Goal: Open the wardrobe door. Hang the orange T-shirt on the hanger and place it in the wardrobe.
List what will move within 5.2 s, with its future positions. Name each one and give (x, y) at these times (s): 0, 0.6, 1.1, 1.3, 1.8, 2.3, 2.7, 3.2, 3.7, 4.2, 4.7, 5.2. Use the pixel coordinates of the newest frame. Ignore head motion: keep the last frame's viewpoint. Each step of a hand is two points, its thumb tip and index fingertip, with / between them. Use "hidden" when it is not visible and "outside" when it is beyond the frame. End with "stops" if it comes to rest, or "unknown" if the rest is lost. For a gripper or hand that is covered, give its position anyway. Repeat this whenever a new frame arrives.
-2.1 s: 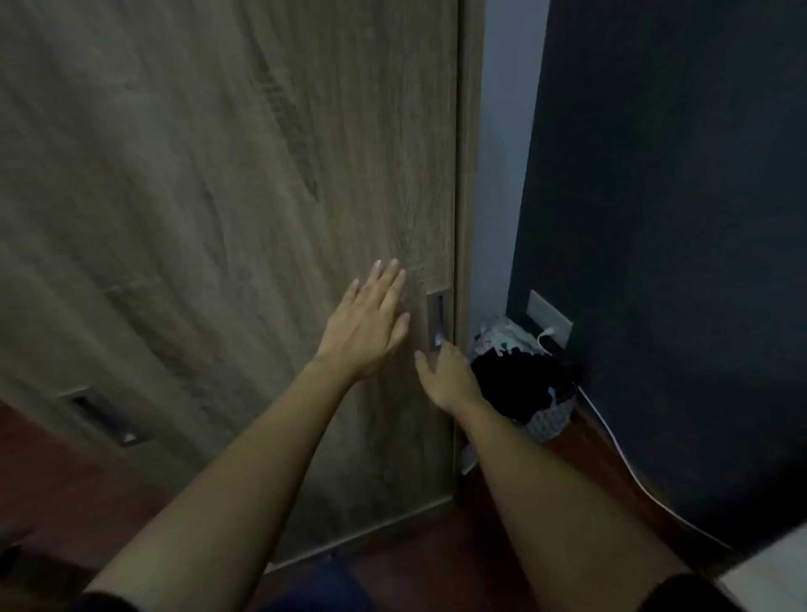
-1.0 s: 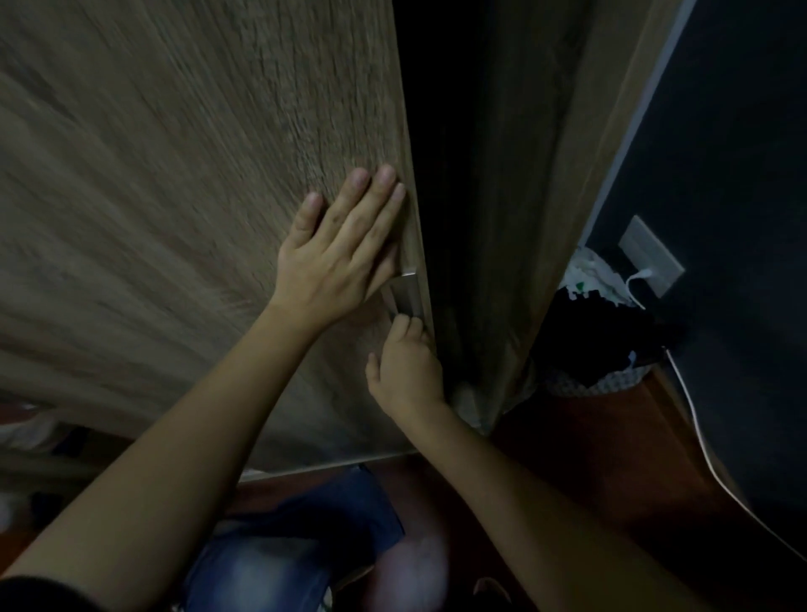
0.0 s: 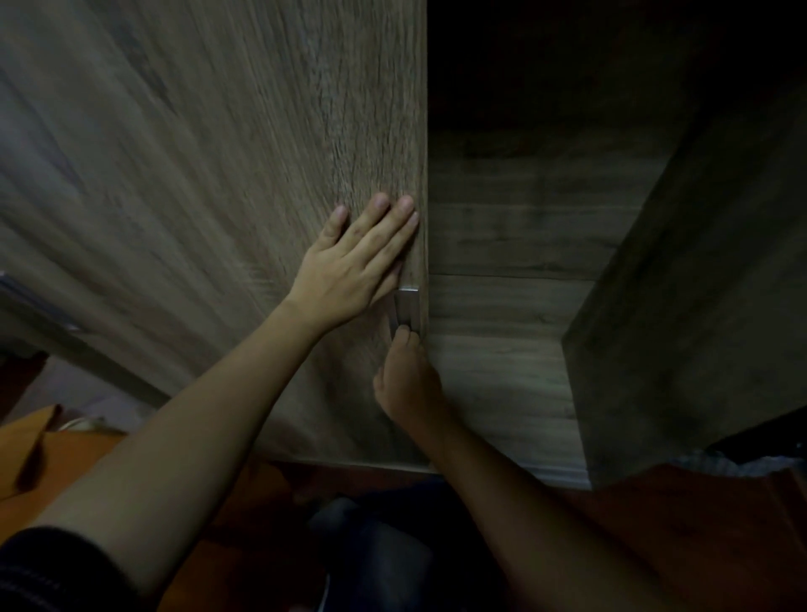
wooden sliding wardrobe door: (240, 215) (151, 247) outside stops
orange T-shirt: (57, 473) (57, 473) (57, 473) (57, 473) outside hidden outside outside outside outside outside outside
left hand: (396, 253)/(408, 208) (331, 254)/(333, 208) outside outside outside outside (99, 220)/(5, 271) outside unknown
right hand: (377, 366)/(394, 327) (324, 388)/(353, 323) (155, 392)/(174, 359) outside outside unknown

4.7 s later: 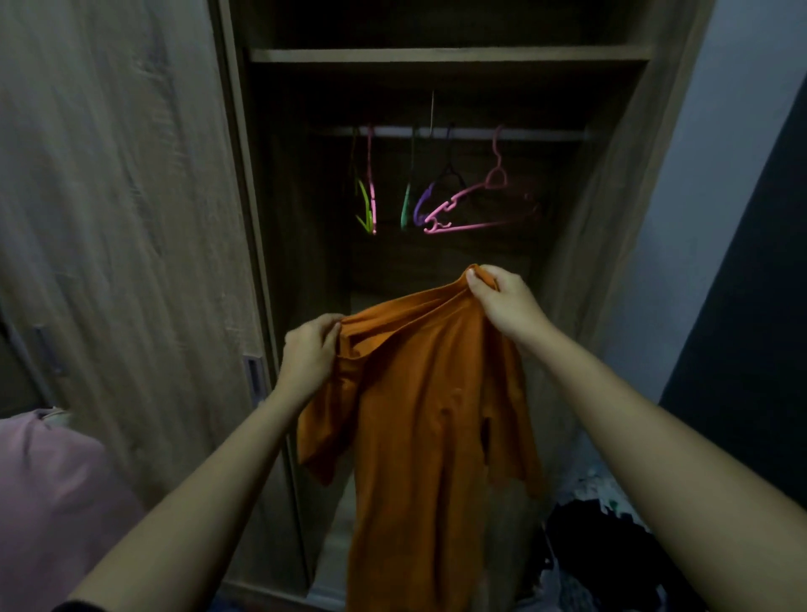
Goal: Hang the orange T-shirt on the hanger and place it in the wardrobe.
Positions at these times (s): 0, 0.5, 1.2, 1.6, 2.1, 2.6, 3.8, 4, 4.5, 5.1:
orange T-shirt: (419, 442) (447, 429) (408, 392) (362, 363) (350, 347) (425, 343) (389, 370) (407, 375) (378, 376) (407, 383)
lime green hanger: (364, 208) (364, 208) (364, 208) (364, 208) (364, 208) (363, 208) (279, 284) (282, 278) (330, 289) (374, 265)
left hand: (338, 322)/(345, 313) (420, 369)/(415, 364) (349, 280)/(354, 284) (314, 236)/(318, 242) (325, 195)/(335, 206) (356, 176)/(357, 182) (226, 286)/(238, 297) (226, 281)/(236, 292) (278, 294)/(292, 304) (297, 358)/(304, 361)
right hand: (466, 266)/(459, 286) (437, 266)/(426, 282) (452, 276)/(458, 259) (452, 277)/(438, 272) (414, 254)/(399, 229) (410, 258)/(395, 227) (384, 283)/(384, 256) (416, 278)/(412, 250) (332, 251)/(342, 253) (376, 226)/(398, 242)

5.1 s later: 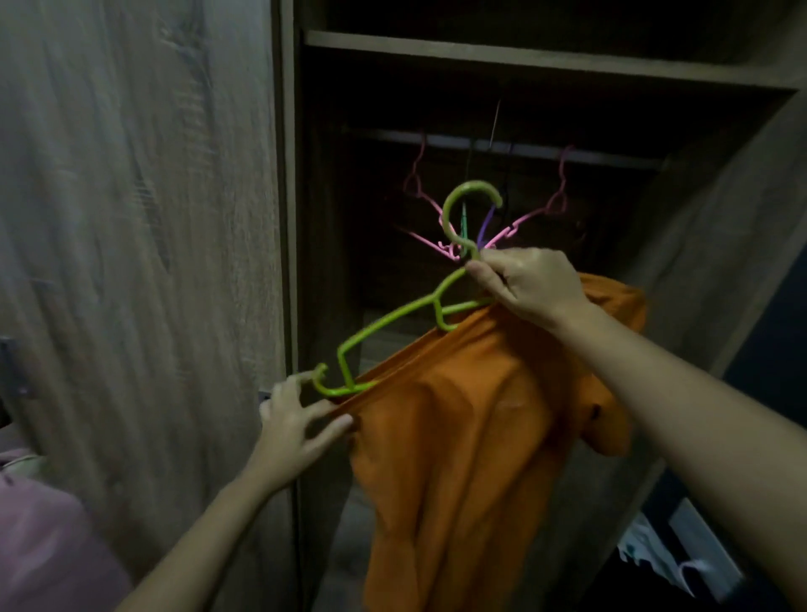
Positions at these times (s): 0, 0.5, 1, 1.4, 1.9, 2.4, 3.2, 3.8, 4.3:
orange T-shirt: (473, 448) (429, 466) (354, 429) (395, 423) (382, 427) (339, 393) (377, 325) (372, 313) (323, 327)
lime green hanger: (454, 309) (451, 332) (374, 279) (358, 282) (407, 283) (402, 240) (374, 200) (376, 185) hidden
left hand: (350, 422)/(348, 416) (360, 356)/(352, 357) (285, 296)/(280, 312) (277, 304)/(278, 314) (302, 300)/(303, 307) (313, 267)/(303, 283) (286, 194)/(254, 141) (283, 195)/(252, 143) (238, 221)/(198, 170)
right hand: (471, 266)/(485, 283) (470, 288)/(471, 311) (533, 327)/(526, 332) (554, 285)/(550, 285) (500, 284)/(495, 293) (362, 242)/(355, 255) (370, 218)/(369, 205) (366, 199)/(363, 197) (327, 182)/(336, 159)

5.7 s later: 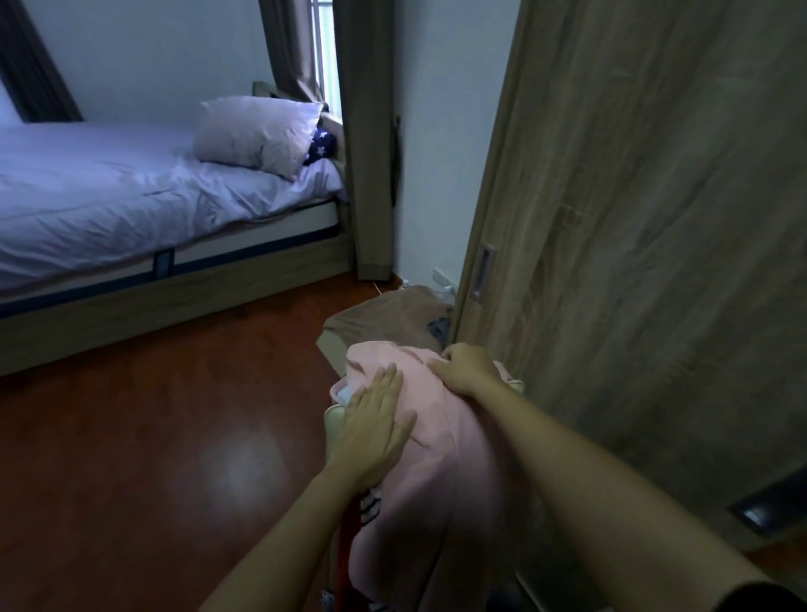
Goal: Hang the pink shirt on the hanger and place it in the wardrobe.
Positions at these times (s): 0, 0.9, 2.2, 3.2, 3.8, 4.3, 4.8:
left hand: (411, 409)/(397, 368) (773, 416)/(701, 364) outside unknown
right hand: (429, 356)/(443, 362) outside unknown

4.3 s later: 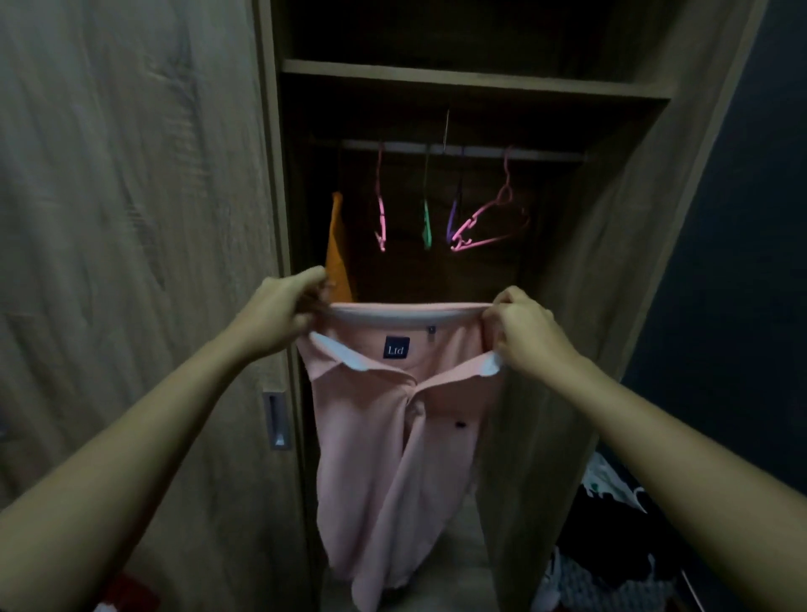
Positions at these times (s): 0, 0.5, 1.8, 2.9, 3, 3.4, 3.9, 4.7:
pink polo shirt: (397, 442) (384, 427) (449, 352) (377, 462) (377, 464) (394, 483) (430, 509) (375, 495)
pink plastic hanger: (381, 217) (381, 217) (396, 201) (326, 388) (322, 387) (328, 357) (409, 363) (406, 337)
left hand: (309, 308)/(323, 299) (325, 344)/(344, 299) (403, 209)/(398, 200) (264, 428)/(270, 425) (258, 421)/(266, 419) (306, 436)/(298, 409) (284, 471)/(311, 426) (307, 349)/(295, 310)
right hand: (501, 332)/(487, 313) (477, 308)/(457, 301) (468, 277)/(455, 252) (362, 381)/(331, 341) (349, 371)/(330, 330) (342, 311)/(371, 320) (432, 326)/(451, 338) (433, 308)/(451, 335)

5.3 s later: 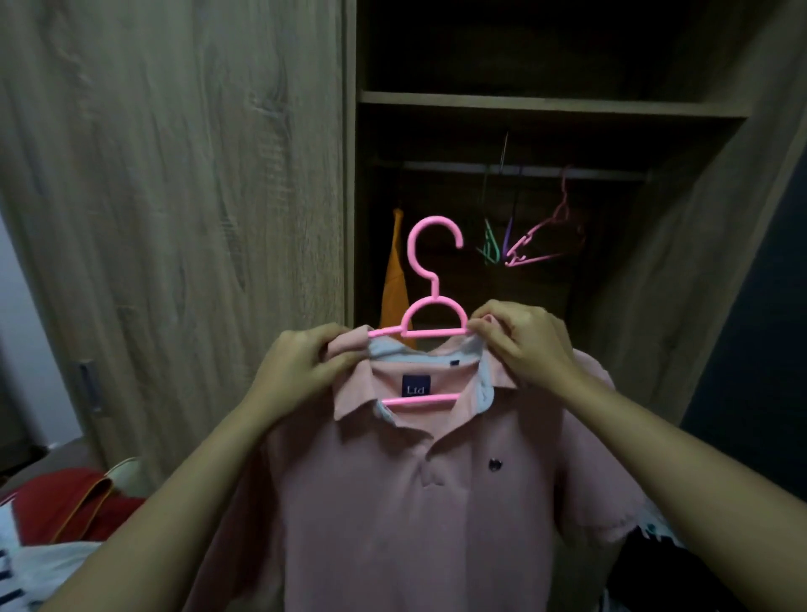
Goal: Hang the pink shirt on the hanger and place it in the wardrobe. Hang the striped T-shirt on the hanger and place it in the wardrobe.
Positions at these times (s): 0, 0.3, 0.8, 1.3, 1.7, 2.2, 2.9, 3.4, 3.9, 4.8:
pink polo shirt: (422, 486) (411, 486) (384, 461) (386, 477) (404, 454) (433, 367) (439, 292) (440, 311) (419, 300) hidden
pink plastic hanger: (432, 343) (425, 347) (372, 322) (403, 349) (413, 316) (463, 245) (448, 179) (443, 190) (416, 199) hidden
left hand: (364, 352)/(361, 344) (349, 355)/(347, 347) (297, 329)/(295, 328) (331, 354)/(327, 350) (372, 323)/(349, 323) (436, 311)/(431, 266) (454, 242)/(449, 206) (455, 251)/(429, 220) (274, 357)/(258, 324) outside
right hand: (476, 316)/(471, 323) (490, 323)/(476, 322) (559, 348)/(544, 346) (481, 343)/(467, 327) (425, 303)/(418, 311) (436, 250)/(436, 266) (428, 200)/(423, 207) (431, 193)/(433, 189) (274, 278)/(270, 275) (13, 513)/(62, 484)

